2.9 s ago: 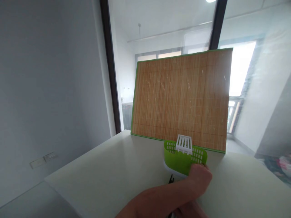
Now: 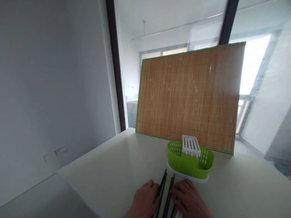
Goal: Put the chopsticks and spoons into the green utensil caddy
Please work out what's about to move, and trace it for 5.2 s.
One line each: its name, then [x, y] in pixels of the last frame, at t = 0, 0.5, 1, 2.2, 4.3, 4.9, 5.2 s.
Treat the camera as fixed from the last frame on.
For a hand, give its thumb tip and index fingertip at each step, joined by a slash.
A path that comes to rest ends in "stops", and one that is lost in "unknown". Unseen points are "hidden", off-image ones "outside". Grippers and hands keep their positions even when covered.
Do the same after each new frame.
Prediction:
pair of black chopsticks: [160, 194] [140, 188] [149, 167] [157, 165] [181, 141] stops
left hand: [156, 198]/[159, 191] [143, 181]/[147, 181] [151, 164]/[153, 164] [158, 166]/[160, 167] [182, 143]/[182, 141] [179, 139]/[177, 135] [163, 172]/[162, 168]

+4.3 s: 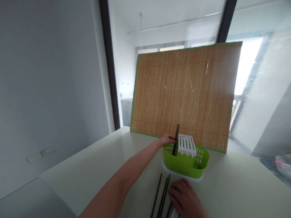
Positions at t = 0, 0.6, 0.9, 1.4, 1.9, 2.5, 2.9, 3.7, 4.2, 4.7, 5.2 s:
pair of black chopsticks: [160, 196] [160, 196] [160, 196] [158, 203] [150, 200] [140, 174] [151, 167] [170, 129] [172, 137] [175, 140] [175, 140]
left hand: [177, 143]/[178, 141] [174, 138]/[172, 135] [158, 173]/[157, 169] [161, 204]/[158, 193] [152, 196]/[150, 189] [145, 171]/[148, 170] [153, 162]/[154, 162] [172, 128]/[171, 126] [173, 136]/[173, 135] [176, 139]/[176, 138] [161, 175]/[161, 170]
right hand: [172, 198]/[169, 196] [173, 197]/[169, 195] [173, 198]/[169, 195] [169, 206]/[165, 197] [169, 206]/[166, 199] [170, 205]/[166, 199] stops

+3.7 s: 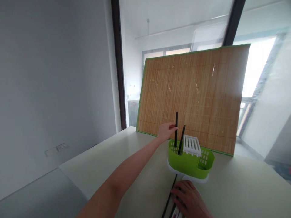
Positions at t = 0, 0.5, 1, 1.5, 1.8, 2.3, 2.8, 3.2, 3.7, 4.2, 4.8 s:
pair of black chopsticks: [176, 130] [177, 138] [180, 140] stops
pair of black chopsticks: [170, 196] [170, 196] [170, 196] [170, 196] [167, 193] [165, 194] [163, 198] [163, 199] [158, 198] [152, 182] [178, 179]
left hand: [177, 128]/[177, 126] [179, 136]/[178, 135] [181, 139]/[181, 138] [167, 173]/[166, 168] [165, 201]/[164, 193] [164, 200]/[164, 193] [161, 203]/[162, 197] outside/[163, 201] [151, 204]/[155, 200] [149, 185]/[150, 185] [175, 188]/[178, 186]
right hand: [176, 199]/[171, 194] [175, 200]/[171, 193] [176, 200]/[171, 193] [174, 200]/[171, 193] [175, 200]/[172, 194] [176, 199]/[173, 197] [176, 198]/[173, 196] [176, 198]/[173, 196] [178, 197]/[175, 195] [177, 195]/[176, 198] [174, 196]/[176, 199]

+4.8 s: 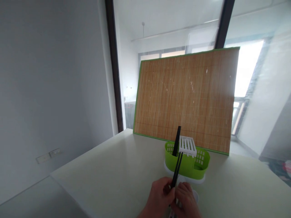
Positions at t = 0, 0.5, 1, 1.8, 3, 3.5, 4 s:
pair of black chopsticks: [174, 180] [170, 179] [168, 127] [175, 141] stops
white plastic spoon: [172, 211] [172, 211] [172, 211] [172, 211] [172, 211] [178, 188] [171, 196]
left hand: [171, 190]/[175, 188] [172, 180]/[173, 178] [169, 125]/[168, 124] [176, 140]/[175, 139] [165, 155]/[166, 154] [182, 182]/[179, 178] [175, 179]/[174, 179]
right hand: [171, 199]/[173, 201] [169, 201]/[170, 202] [170, 201]/[168, 199] [169, 198]/[169, 199] [173, 197]/[175, 203] [176, 199]/[179, 206] [175, 201]/[178, 208]

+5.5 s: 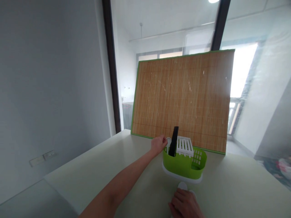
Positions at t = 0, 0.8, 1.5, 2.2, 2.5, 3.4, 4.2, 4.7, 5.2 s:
white plastic spoon: [182, 188] [177, 191] [164, 187] [166, 146] [167, 145] [168, 145] hidden hidden hidden
white plastic spoon: [188, 190] [188, 190] [188, 190] [188, 190] [188, 190] [187, 204] [169, 142] stops
left hand: [166, 140]/[165, 141] [179, 179]/[177, 177] [165, 164]/[164, 166] [168, 138]/[166, 139] [167, 140]/[166, 139] [189, 196]/[187, 196] [167, 134]/[166, 134] [168, 142]/[167, 140] [173, 164]/[171, 168]
right hand: [172, 201]/[175, 208] [173, 200]/[171, 200] [174, 200]/[170, 197] [174, 198]/[170, 198] [174, 199]/[170, 198] [193, 178]/[191, 180] [189, 178]/[187, 182] [187, 179]/[185, 183] [181, 184]/[181, 191]

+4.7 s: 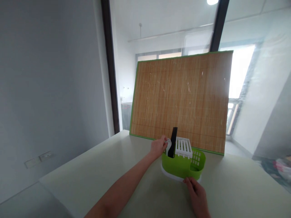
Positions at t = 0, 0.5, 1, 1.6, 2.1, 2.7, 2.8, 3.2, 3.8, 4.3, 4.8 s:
green utensil caddy: [183, 162] [183, 162] [183, 162] [183, 162] [183, 162] [183, 162] [183, 161] [199, 162] [242, 165] [248, 166] [248, 166]
left hand: [167, 143]/[166, 141] [172, 165]/[170, 169] [181, 204]/[178, 204] [181, 204]/[178, 205] [181, 204]/[178, 205] [182, 207]/[177, 207] [182, 207]/[176, 207] [180, 207]/[176, 207] [179, 204]/[175, 206] [182, 206]/[176, 207] [178, 206]/[178, 207]
right hand: [186, 180]/[185, 185] [180, 185]/[180, 192] [180, 200]/[177, 199] [180, 200]/[176, 199] [180, 200]/[176, 199] [191, 174]/[193, 172] [191, 173]/[195, 173] [211, 174]/[215, 176] [260, 178]/[262, 179] [244, 184]/[246, 189] [176, 191]/[183, 203]

